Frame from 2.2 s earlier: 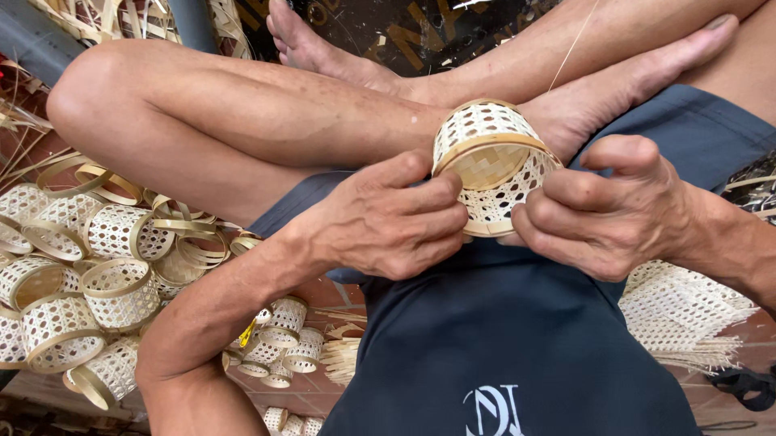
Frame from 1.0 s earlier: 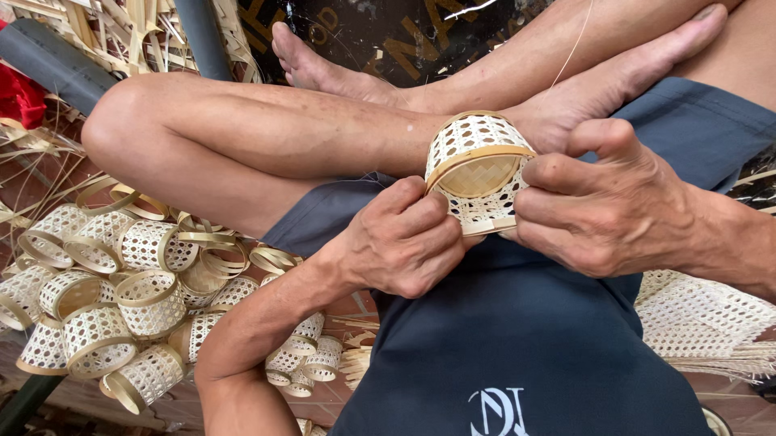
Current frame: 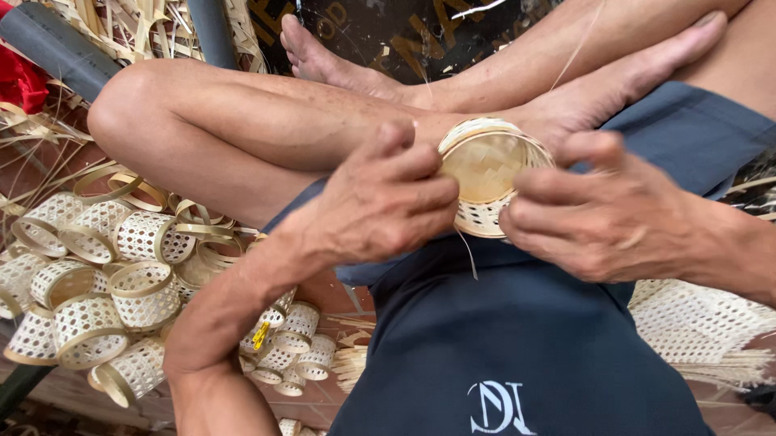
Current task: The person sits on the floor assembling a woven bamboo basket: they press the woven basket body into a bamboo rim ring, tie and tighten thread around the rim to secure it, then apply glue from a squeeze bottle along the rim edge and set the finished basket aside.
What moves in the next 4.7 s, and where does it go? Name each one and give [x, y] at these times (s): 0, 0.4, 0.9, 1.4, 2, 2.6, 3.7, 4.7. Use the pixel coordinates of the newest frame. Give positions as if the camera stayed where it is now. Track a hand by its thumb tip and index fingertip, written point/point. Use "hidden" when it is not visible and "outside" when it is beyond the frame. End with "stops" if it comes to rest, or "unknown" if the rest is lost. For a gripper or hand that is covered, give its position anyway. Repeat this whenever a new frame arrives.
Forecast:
small woven bamboo basket: [491, 177] [487, 169] [496, 190] [504, 191] [509, 195] [508, 213] [477, 136] [479, 162]
left hand: [434, 229]/[437, 211] [506, 231]/[496, 205] [475, 178]/[475, 157] [478, 170]/[481, 148] [489, 180]/[484, 161] [502, 240]/[501, 199] [431, 106]/[433, 77] [452, 237]/[434, 171]
right hand: [522, 238]/[510, 225] [532, 155]/[537, 139] [524, 157]/[550, 169] [526, 161]/[523, 146] [523, 172]/[536, 153] [545, 227]/[543, 218] [548, 102]/[544, 72] [547, 185]/[558, 147]

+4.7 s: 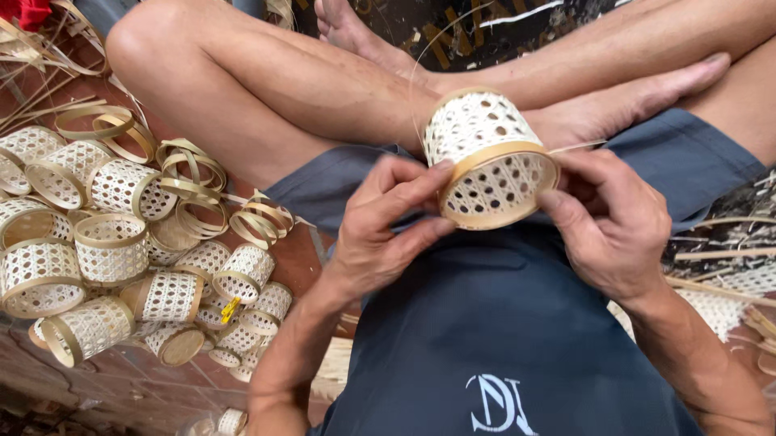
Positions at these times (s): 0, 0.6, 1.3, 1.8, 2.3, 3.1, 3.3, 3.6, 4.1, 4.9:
small woven bamboo basket: [487, 157] [495, 182] [498, 178] [515, 189] [503, 191] [503, 183] [502, 180] [517, 164] [512, 165] [520, 146]
left hand: [450, 225]/[445, 157] [501, 244]/[513, 137] [500, 197]/[513, 131] [513, 219]/[514, 160] [479, 246]/[539, 128] [492, 236]/[539, 130] [490, 232]/[536, 128] [503, 228]/[541, 113] [497, 225]/[542, 111] [520, 183]/[551, 77]
right hand: [544, 189]/[560, 155] [471, 252]/[476, 240] [472, 241]/[485, 227] [480, 227]/[474, 207] [504, 254]/[485, 225] [494, 256]/[481, 225] [493, 250]/[479, 221] [490, 216]/[475, 187] [490, 244]/[497, 206] [493, 170]/[478, 151]

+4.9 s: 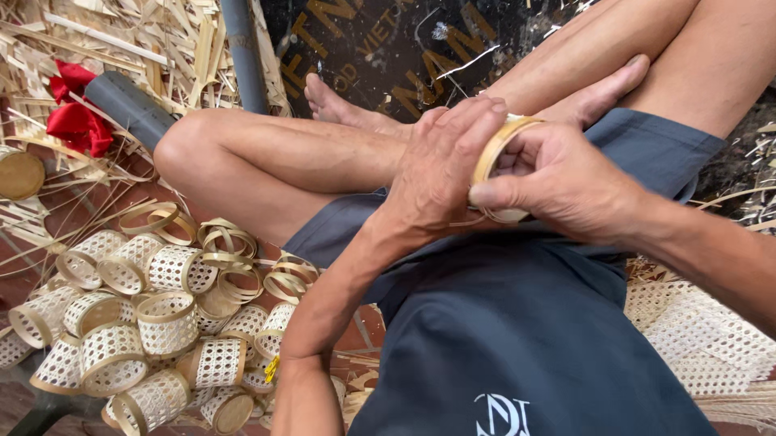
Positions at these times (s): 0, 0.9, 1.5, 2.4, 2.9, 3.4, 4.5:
small woven bamboo basket: [497, 163] [454, 97] [463, 89] [492, 82] [505, 67] [488, 74] [479, 75]
left hand: [512, 196]/[503, 102] [442, 126]/[434, 100] [436, 107]/[424, 91] [475, 148]/[455, 99] [473, 65]/[476, 59] [457, 46]/[456, 45] [460, 49]/[458, 39]
right hand: [476, 188]/[462, 175] [491, 108]/[493, 88] [517, 83]/[505, 75] [546, 90]/[548, 80] [533, 50]/[538, 50] [509, 32]/[514, 38] [471, 41]/[474, 32]

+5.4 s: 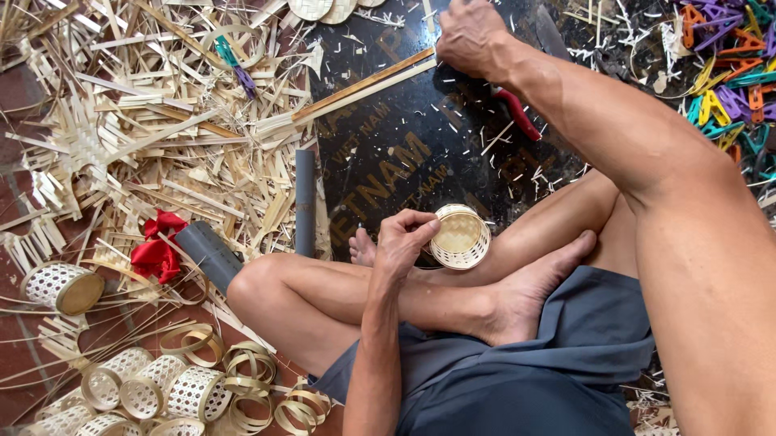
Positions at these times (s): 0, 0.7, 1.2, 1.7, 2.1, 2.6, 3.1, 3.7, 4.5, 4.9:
small woven bamboo basket: [458, 236] [469, 230] [473, 234] [475, 234] [474, 233] [461, 243] [455, 244] [448, 246] [451, 248] [445, 246]
thin bamboo binding strip: [429, 24] [457, 202] [468, 201] [466, 204] [467, 203] [443, 218] [449, 216] [425, 223] [441, 214] [444, 218]
left hand: [440, 217]/[440, 215] [427, 203]/[433, 197] [448, 217]/[451, 209] [453, 217]/[454, 216] [452, 215]/[449, 215] [440, 221]/[439, 222] [441, 222]/[443, 217] [431, 219]/[428, 224] [441, 220]/[436, 224] [424, 225]/[421, 227]
right hand: [443, 40]/[464, 28] [477, 197]/[471, 191] [484, 197]/[472, 196] [483, 200]/[471, 197] [480, 208]/[481, 200] [447, 219]/[442, 214] [454, 215]/[454, 213] [416, 227]/[413, 223] [437, 218]/[432, 217] [451, 214]/[447, 211]

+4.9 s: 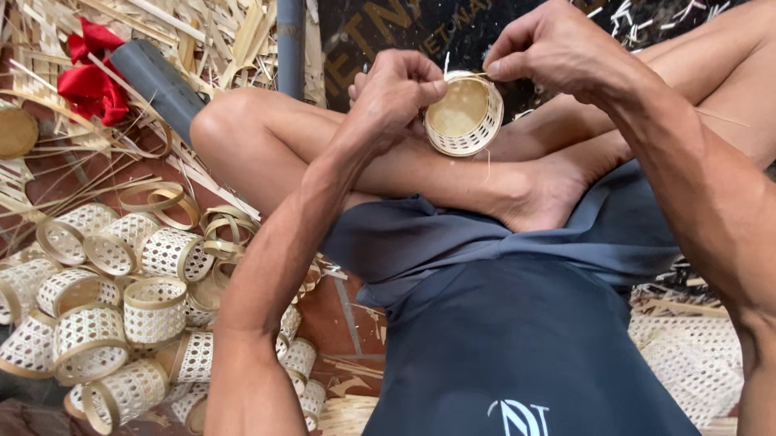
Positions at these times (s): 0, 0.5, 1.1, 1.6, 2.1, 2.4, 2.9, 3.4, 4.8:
small woven bamboo basket: [463, 114] [456, 117] [455, 115] [468, 115] [479, 111] [478, 115] [475, 116] [466, 113] [469, 114]
left hand: [443, 83]/[437, 87] [456, 82]/[456, 81] [430, 89]/[428, 92] [442, 91]/[439, 95] [450, 96]/[448, 97] [467, 81]/[461, 83] [478, 77]/[473, 79] [453, 78]/[456, 71] [456, 84]/[452, 86]
right hand: [481, 69]/[475, 65] [458, 69]/[453, 61] [431, 84]/[428, 80] [443, 86]/[445, 76] [472, 65]/[475, 62] [476, 75]/[479, 75] [466, 68]/[466, 66] [444, 71]/[448, 70] [462, 70]/[463, 72]

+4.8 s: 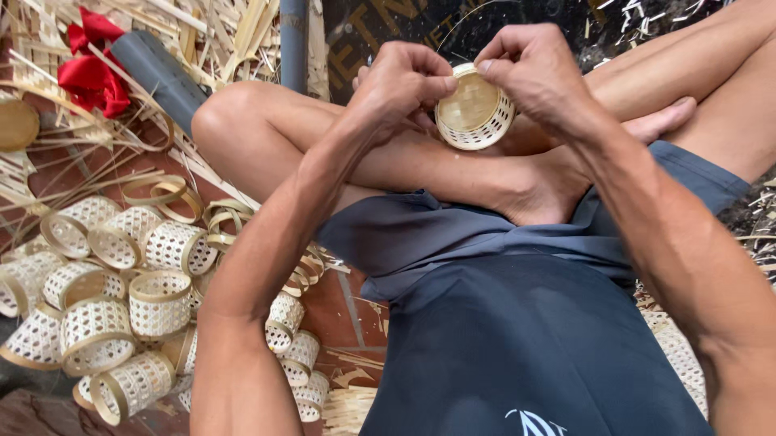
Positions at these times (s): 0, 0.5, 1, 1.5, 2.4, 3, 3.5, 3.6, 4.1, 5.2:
small woven bamboo basket: [474, 108] [477, 105] [485, 106] [478, 108] [496, 105] [495, 110] [499, 112] [498, 113] [495, 108] [492, 110]
thin bamboo binding strip: [467, 68] [475, 66] [476, 81] [517, 67] [488, 75] [490, 85] [506, 78] [519, 72] [487, 93] [487, 93]
left hand: [462, 76]/[457, 78] [458, 71]/[456, 73] [455, 89]/[452, 93] [461, 74]/[458, 76] [461, 101]/[459, 102] [466, 108]/[472, 94] [466, 109]/[473, 99] [467, 109]/[474, 99] [468, 107]/[474, 99] [474, 101]/[479, 94]
right hand: [468, 62]/[468, 65] [463, 62]/[478, 65] [488, 63]/[488, 58] [508, 51]/[509, 51] [503, 60]/[526, 50] [510, 80]/[538, 74] [538, 56]/[546, 50] [536, 58]/[546, 48] [498, 83]/[513, 70] [503, 87]/[520, 86]

